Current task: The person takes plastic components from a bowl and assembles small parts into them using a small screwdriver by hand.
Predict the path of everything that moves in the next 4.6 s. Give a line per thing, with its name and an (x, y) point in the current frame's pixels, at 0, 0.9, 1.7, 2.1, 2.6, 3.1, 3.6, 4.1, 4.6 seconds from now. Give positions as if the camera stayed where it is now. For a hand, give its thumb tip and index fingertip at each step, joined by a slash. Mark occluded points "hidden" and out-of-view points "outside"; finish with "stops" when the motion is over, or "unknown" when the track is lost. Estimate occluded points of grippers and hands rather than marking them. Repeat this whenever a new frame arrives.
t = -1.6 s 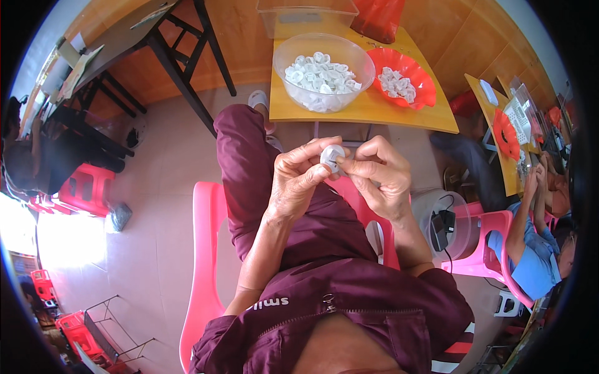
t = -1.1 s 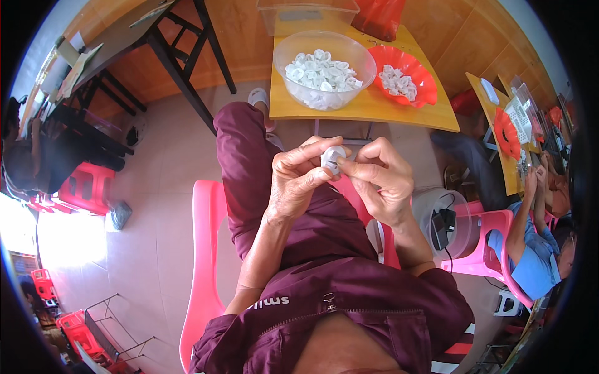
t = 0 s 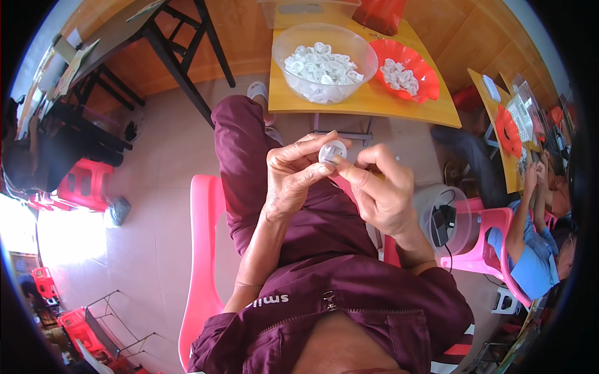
round white plastic component: (332, 153) (329, 152) (328, 153) (325, 154) (322, 153) (323, 154) (336, 145) (339, 143) (334, 140)
left hand: (332, 169)/(332, 133) (307, 134)/(344, 141) (314, 138)/(342, 143) (316, 136)/(339, 149) (311, 133)/(336, 148) (312, 134)/(336, 147) (318, 140)/(342, 127) (327, 147)/(343, 125) (325, 149)/(334, 124)
right hand: (348, 174)/(337, 158) (356, 165)/(347, 148) (351, 167)/(342, 149) (346, 166)/(338, 154) (351, 167)/(341, 149) (345, 168)/(338, 152) (356, 162)/(354, 148) (352, 162)/(348, 148) (348, 160)/(342, 146)

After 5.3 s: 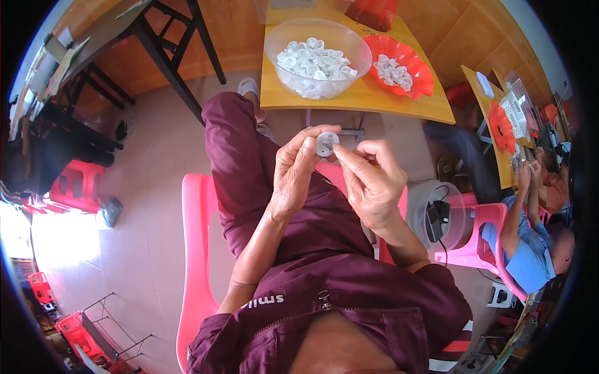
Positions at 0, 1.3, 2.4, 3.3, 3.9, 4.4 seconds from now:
round white plastic component: (327, 144) (322, 148) (318, 149) stops
left hand: (310, 136)/(334, 127) (305, 133)/(335, 137) (309, 133)/(331, 142) (309, 131)/(322, 150) stops
right hand: (345, 161)/(340, 145) (342, 162)/(336, 146) (335, 162)/(334, 152) (333, 163)/(329, 157) (343, 163)/(337, 151) (340, 164)/(333, 152)

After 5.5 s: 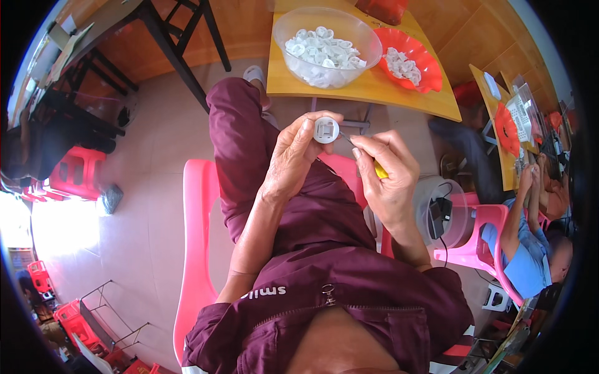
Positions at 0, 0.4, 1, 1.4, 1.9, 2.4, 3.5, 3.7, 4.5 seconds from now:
round white plastic component: (326, 130) (334, 131) (335, 129) (334, 126) (334, 127) (347, 133) (337, 131) stops
small yellow-handled screwdriver: (371, 161) (363, 163) (361, 159) (360, 158) (364, 161) (369, 146) (372, 158) (365, 161) (357, 158)
left hand: (307, 118)/(337, 120) (316, 126)/(337, 114) (323, 129)/(337, 112) (329, 130)/(336, 111) (327, 129)/(335, 111) (342, 142)/(348, 123) (324, 133)/(336, 115) (326, 131)/(336, 113) (333, 134)/(334, 116)
right hand: (356, 151)/(355, 139) (349, 150)/(347, 137) (347, 151)/(343, 136) (346, 149)/(343, 137) (353, 149)/(352, 137) (348, 138)/(354, 126) (356, 143)/(354, 118) (351, 144)/(349, 126) (346, 145)/(343, 131)

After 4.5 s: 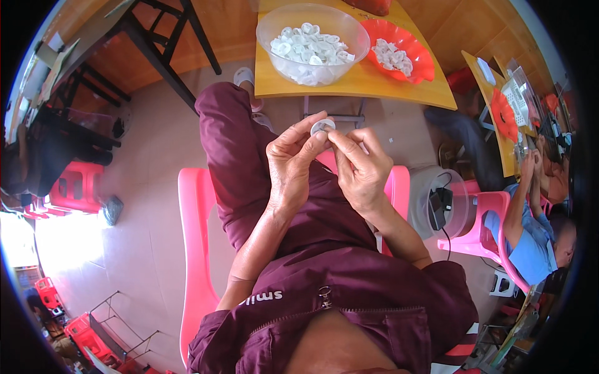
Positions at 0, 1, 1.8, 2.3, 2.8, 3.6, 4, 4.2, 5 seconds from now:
round white plastic component: (323, 129) (321, 129) (321, 129) (317, 130) (320, 130) (330, 135) (336, 134) (338, 136) (345, 143)
small yellow-handled screwdriver: (349, 157) (347, 158) (346, 161) (342, 162) (346, 159) (361, 152) (366, 153) stops
left hand: (323, 133)/(323, 116) (326, 130)/(321, 115) (326, 132)/(322, 116) (321, 131)/(319, 116) (322, 134)/(321, 115) (315, 133)/(328, 121) (320, 141)/(331, 124) (322, 145)/(330, 128) (329, 151)/(337, 130)
right hand: (337, 144)/(332, 130) (337, 143)/(337, 137) (335, 147)/(334, 138) (331, 146)/(329, 138) (339, 146)/(335, 140) (331, 146)/(338, 120) (331, 149)/(339, 122) (332, 154)/(340, 125) (332, 159)/(345, 131)

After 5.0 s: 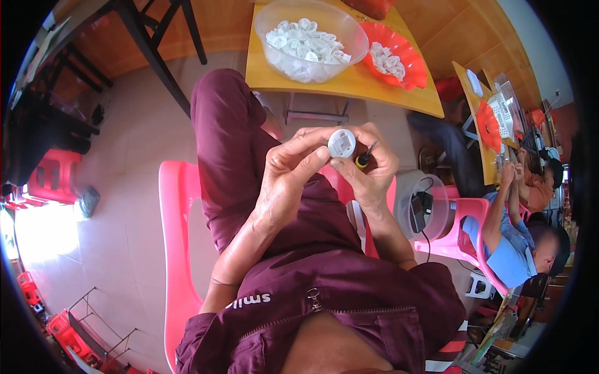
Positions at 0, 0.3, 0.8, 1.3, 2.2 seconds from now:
round white plastic component: (342, 144) (336, 142) (324, 141) (323, 146) (315, 147)
small yellow-handled screwdriver: (364, 159) (362, 163) (365, 157) (356, 163) (349, 162)
left hand: (326, 152)/(335, 130) (318, 146)/(332, 129) (304, 139)/(321, 124) (309, 145)/(322, 126) (301, 133)/(327, 131)
right hand: (326, 160)/(342, 132) (323, 156)/(341, 130) (351, 153)/(348, 123) (339, 155)/(335, 139) (336, 157)/(331, 144)

